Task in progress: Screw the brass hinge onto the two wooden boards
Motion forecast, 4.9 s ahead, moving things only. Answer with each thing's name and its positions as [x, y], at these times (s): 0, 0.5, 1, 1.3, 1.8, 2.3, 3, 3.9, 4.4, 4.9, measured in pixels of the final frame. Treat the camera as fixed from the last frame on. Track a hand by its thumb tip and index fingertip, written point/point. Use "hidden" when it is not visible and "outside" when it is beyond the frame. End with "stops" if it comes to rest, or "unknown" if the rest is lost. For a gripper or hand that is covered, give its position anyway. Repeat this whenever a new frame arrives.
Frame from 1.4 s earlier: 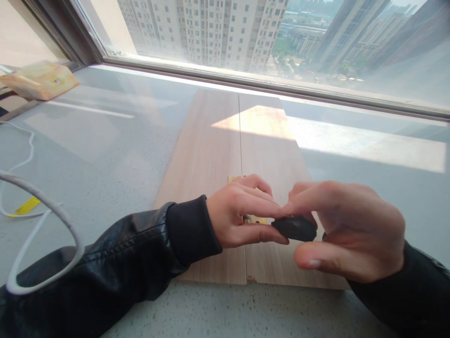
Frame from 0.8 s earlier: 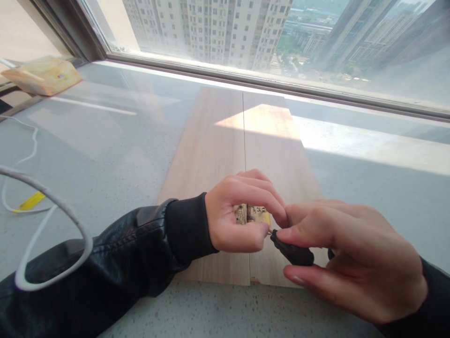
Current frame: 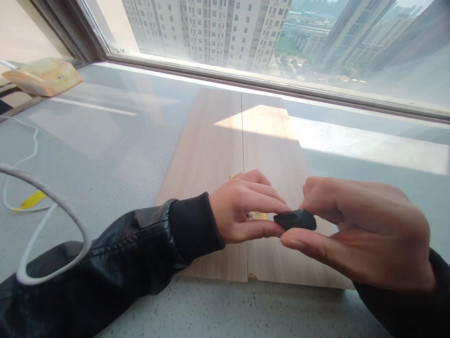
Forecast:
black-handled screwdriver: [291, 220] [295, 230] [296, 225] [290, 227] [289, 223] [285, 225] [288, 221] [292, 239] [282, 223] [289, 244]
left hand: [292, 238]/[293, 225] [292, 250]/[287, 228] [302, 246]/[283, 220] [306, 247]/[273, 223] [306, 242]/[267, 225] [299, 239]/[282, 225] [291, 242]/[285, 224] [290, 249]/[284, 243] [312, 249]/[266, 224] [303, 262]/[284, 241]
right hand: [280, 230]/[317, 226] [300, 246]/[288, 230] [296, 238]/[310, 226] [288, 239]/[307, 234] [287, 236]/[290, 223] [297, 231]/[279, 220] [284, 233]/[312, 226] [288, 264]/[286, 239] [265, 235]/[286, 226] [291, 268]/[276, 242]

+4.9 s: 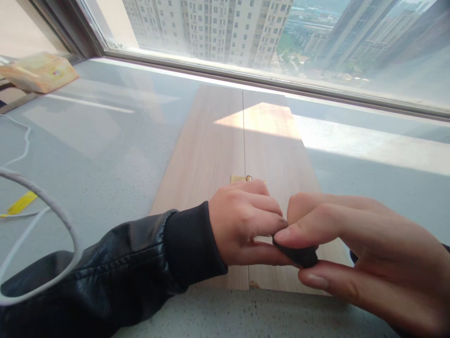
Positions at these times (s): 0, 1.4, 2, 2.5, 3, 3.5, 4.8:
black-handled screwdriver: [294, 251] [291, 240] [292, 246] [292, 234] [310, 268] [290, 255] [285, 250]
left hand: [309, 269]/[287, 246] [300, 258]/[284, 238] [297, 260]/[291, 249] [309, 255]/[273, 229] [315, 270]/[287, 245] [289, 265]/[280, 251] [286, 258]/[282, 253]
right hand: [296, 277]/[281, 250] [265, 237]/[308, 247] [285, 260]/[290, 244] [287, 237]/[310, 239] [302, 292]/[286, 259] [283, 262]/[292, 266] [282, 261]/[295, 265]

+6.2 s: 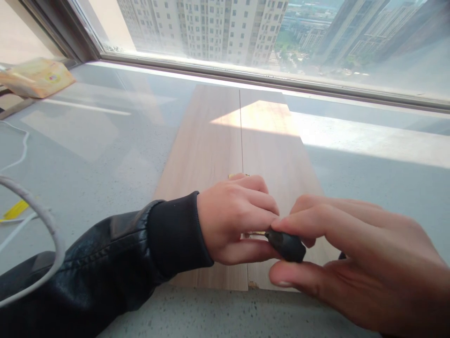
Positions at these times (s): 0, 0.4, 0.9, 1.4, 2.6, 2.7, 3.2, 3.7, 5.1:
black-handled screwdriver: [283, 243] [222, 168] [211, 167] [221, 189] [230, 211] [234, 210] [224, 201] [226, 203] [234, 215]
left hand: [291, 257]/[280, 246] [241, 170]/[223, 188] [224, 174]/[228, 166] [237, 199]/[227, 195] [247, 212]/[239, 206] [251, 214]/[236, 209] [244, 203]/[224, 201] [248, 200]/[221, 202] [254, 209]/[211, 231]
right hand: [274, 268]/[287, 244] [316, 181]/[360, 209] [317, 193]/[349, 215] [308, 192]/[340, 218] [299, 199]/[333, 218] stops

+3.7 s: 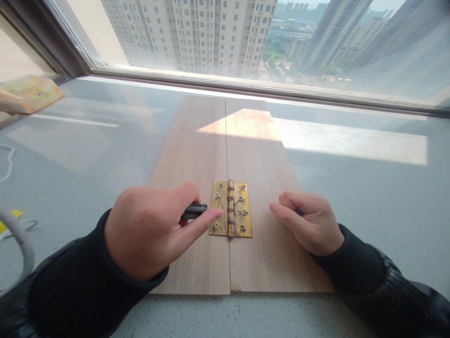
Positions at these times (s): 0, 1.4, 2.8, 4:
black-handled screwdriver: [197, 211] [202, 222] hidden [154, 165]
left hand: [215, 207]/[194, 210] [219, 215]/[180, 239] [215, 210]/[190, 215] [149, 162]/[162, 157]
right hand: [272, 203]/[301, 221] [272, 205]/[300, 221] [270, 203]/[298, 219] [269, 197]/[272, 184]

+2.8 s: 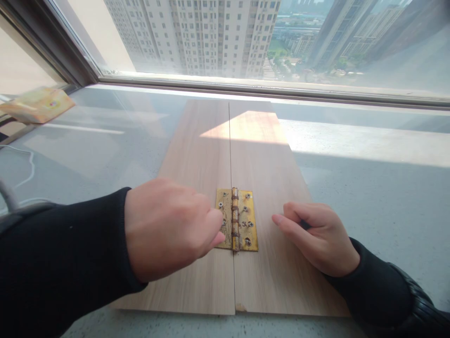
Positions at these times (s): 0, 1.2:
left hand: [216, 226]/[189, 231] [151, 171]/[163, 165]
right hand: [275, 215]/[306, 234] [274, 207]/[277, 193]

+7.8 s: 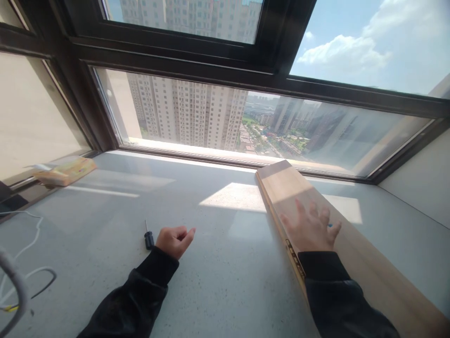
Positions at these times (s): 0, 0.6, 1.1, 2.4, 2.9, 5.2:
two wooden boards joined by a brass hinge: [327, 244] [326, 242] [347, 239] [355, 238] [356, 239] hidden
left hand: [192, 228]/[178, 245] [195, 231]/[180, 247] [188, 225]/[173, 242] [180, 222]/[167, 240] [170, 223]/[158, 238] [184, 221]/[170, 235]
right hand: [284, 213]/[296, 202] [274, 212]/[283, 200] [300, 212]/[310, 203] [309, 214]/[322, 204] [310, 214]/[322, 204] unknown

